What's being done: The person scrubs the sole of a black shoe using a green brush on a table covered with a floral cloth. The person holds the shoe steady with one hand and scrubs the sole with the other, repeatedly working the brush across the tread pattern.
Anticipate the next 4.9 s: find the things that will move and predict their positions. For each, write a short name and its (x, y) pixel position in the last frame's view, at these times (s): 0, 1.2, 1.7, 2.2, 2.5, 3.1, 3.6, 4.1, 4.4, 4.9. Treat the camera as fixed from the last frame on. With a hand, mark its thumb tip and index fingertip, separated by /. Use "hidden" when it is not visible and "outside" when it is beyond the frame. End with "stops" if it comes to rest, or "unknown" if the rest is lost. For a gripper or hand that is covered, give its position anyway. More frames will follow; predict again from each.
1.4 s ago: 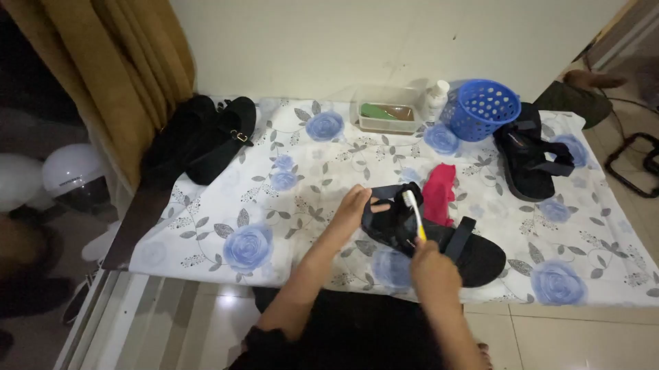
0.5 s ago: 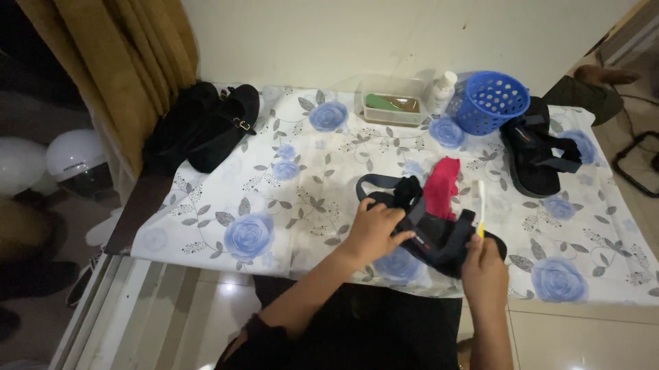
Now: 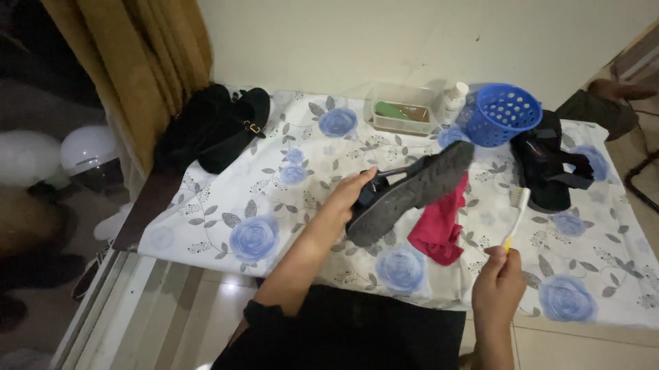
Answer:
black strap sandal: (410, 193) (365, 163) (368, 160) (370, 160) (372, 163) (375, 175) (377, 177) (393, 190) (398, 203) (402, 206)
yellow and white toothbrush: (513, 230) hidden (451, 116) (433, 106) (434, 104) (436, 106) (411, 113) stops
green scrubbing brush: (392, 111) (392, 111) (393, 105) (404, 102) (410, 103) (427, 98) (422, 109) (446, 161) (413, 218) (404, 223)
left hand: (376, 167)/(378, 179) (341, 183)/(327, 163) (351, 194)/(326, 177) (351, 186)/(330, 181) (352, 180)/(334, 178) (341, 188)/(329, 187) (343, 188)/(330, 188) (368, 208)/(355, 203) (383, 234)/(366, 227) (382, 244)/(373, 229)
right hand: (502, 250)/(487, 256) (419, 102)/(415, 106) (411, 108)/(414, 108) (423, 115)/(419, 108) (425, 121)/(423, 112) (436, 122)/(434, 110) (431, 131)/(428, 119) (452, 192)/(455, 171) (418, 256)/(419, 235) (410, 263)/(404, 246)

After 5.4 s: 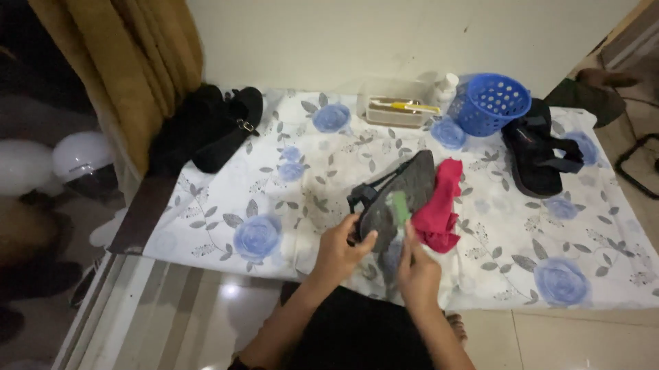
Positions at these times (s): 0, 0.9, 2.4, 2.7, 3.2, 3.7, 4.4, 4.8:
black strap sandal: (396, 197) (389, 192) (396, 186) (395, 189) (395, 189) (394, 186) (389, 187) (386, 182)
green scrubbing brush: (402, 213) (378, 215) (380, 208) (386, 205) (382, 231) (375, 212) (382, 220) (372, 203)
left hand: (377, 234)/(367, 219) (358, 219)/(357, 210) (368, 210)/(356, 201) (372, 218)/(363, 207) (370, 229)/(365, 211) (362, 214)/(355, 208) (361, 221)/(351, 228) (363, 212)/(355, 211)
right hand: (407, 244)/(409, 223) (389, 257)/(386, 225) (385, 247)/(380, 225) (388, 243)/(387, 215) (387, 271)/(387, 242) (382, 250)/(376, 227) (383, 267)/(386, 228) (378, 241)/(374, 211)

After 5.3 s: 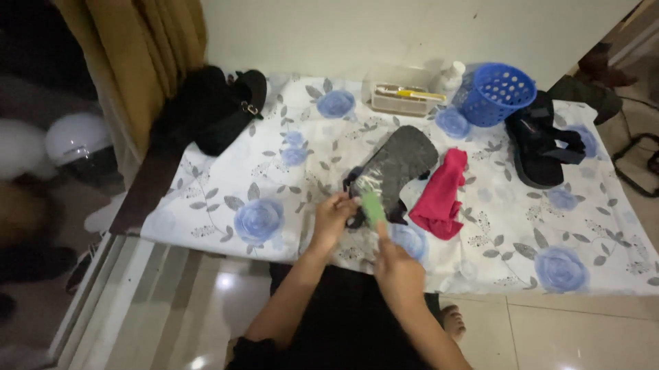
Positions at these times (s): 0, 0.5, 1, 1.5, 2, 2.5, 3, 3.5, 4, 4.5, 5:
black strap sandal: (393, 170) (395, 168) (397, 181) (398, 183) (400, 184) (401, 184) (399, 186) (396, 182) stops
green scrubbing brush: (375, 211) (381, 186) (392, 202) (380, 208) (396, 205) (400, 201) (401, 189) (388, 218) (405, 214) (399, 236) (394, 205)
left hand: (359, 199)/(355, 198) (366, 200)/(361, 204) (366, 215)/(361, 212) (366, 214)/(361, 217) (373, 218)/(365, 220) (378, 220)/(369, 218) (384, 225)/(370, 224) (373, 218)/(351, 228) (370, 218)/(360, 227) (374, 222)/(366, 220) (371, 219)/(362, 220)
right hand: (382, 252)/(379, 236) (385, 224)/(382, 199) (395, 238)/(391, 211) (388, 251)/(381, 224) (398, 247)/(394, 227) (401, 243)/(399, 220) (399, 226)/(398, 212) (389, 262)/(390, 230) (412, 255)/(411, 221) (403, 286)/(401, 255) (395, 248)/(395, 214)

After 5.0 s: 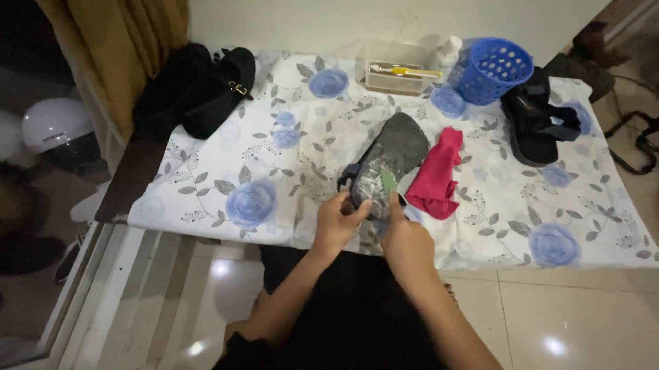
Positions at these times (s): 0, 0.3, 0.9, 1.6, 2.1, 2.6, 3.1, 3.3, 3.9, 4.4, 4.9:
black strap sandal: (388, 163) (390, 166) (386, 163) (390, 163) (392, 164) (402, 172) (404, 170) (403, 169) stops
green scrubbing brush: (390, 187) (377, 183) (374, 210) (367, 207) (401, 191) (388, 194) (400, 186) (409, 177) (401, 163) (387, 175) (393, 170)
left hand: (367, 202)/(359, 203) (365, 200)/(358, 206) (357, 195)/(335, 206) (350, 187)/(350, 195) (379, 199)/(365, 200) (369, 195)/(356, 185) (375, 196)/(355, 183) (376, 196)/(356, 181) (372, 198)/(355, 183) (371, 199)/(354, 183) (371, 203)/(351, 179)
right hand: (393, 231)/(392, 196) (386, 226)/(379, 194) (384, 258)/(377, 225) (376, 250)/(367, 220) (406, 225)/(401, 230) (396, 218)/(394, 213) (401, 214)/(398, 203) (404, 211)/(402, 187) (398, 197)/(398, 167) (383, 212)/(380, 181) (395, 206)/(385, 178)

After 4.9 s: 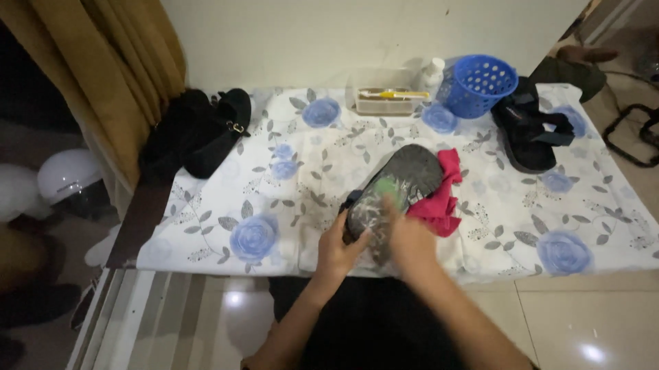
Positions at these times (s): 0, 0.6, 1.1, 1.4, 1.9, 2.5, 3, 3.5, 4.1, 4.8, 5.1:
black strap sandal: (393, 189) (395, 192) (393, 195) (389, 193) (388, 191) (383, 194) (383, 192) (388, 193) (388, 190) (383, 191) (380, 195)
green scrubbing brush: (387, 193) (385, 196) (395, 178) (413, 186) (391, 214) (410, 197) (390, 200) (417, 170) (397, 196) (381, 179) (380, 167)
right hand: (393, 229)/(380, 201) (396, 240)/(387, 204) (399, 212)/(395, 184) (416, 220)/(414, 187) (397, 248)/(392, 222) (408, 233)/(408, 214) (393, 237)/(388, 221) (411, 200)/(410, 171) (391, 233)/(389, 202) (383, 210)/(376, 182) (382, 195)/(377, 171)

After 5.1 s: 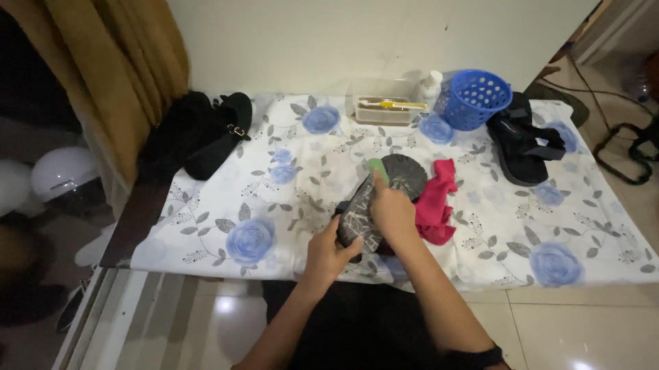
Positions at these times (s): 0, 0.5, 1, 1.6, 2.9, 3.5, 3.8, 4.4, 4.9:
green scrubbing brush: (378, 172) (379, 183) (369, 227) (389, 178) (364, 235) (393, 205) (381, 174) (381, 207) (373, 174)
left hand: (361, 236)/(338, 214) (359, 237)/(336, 215) (357, 239)/(344, 219) (360, 242)/(339, 218) (351, 234)/(345, 225) (350, 235)/(334, 220) stops
right hand: (379, 199)/(375, 175) (378, 215)/(374, 191) (374, 265)/(369, 227) (390, 208)/(384, 180) (382, 273)/(363, 237) (395, 235)/(396, 226) (385, 198)/(378, 180) (385, 237)/(378, 212) (378, 199)/(369, 182)

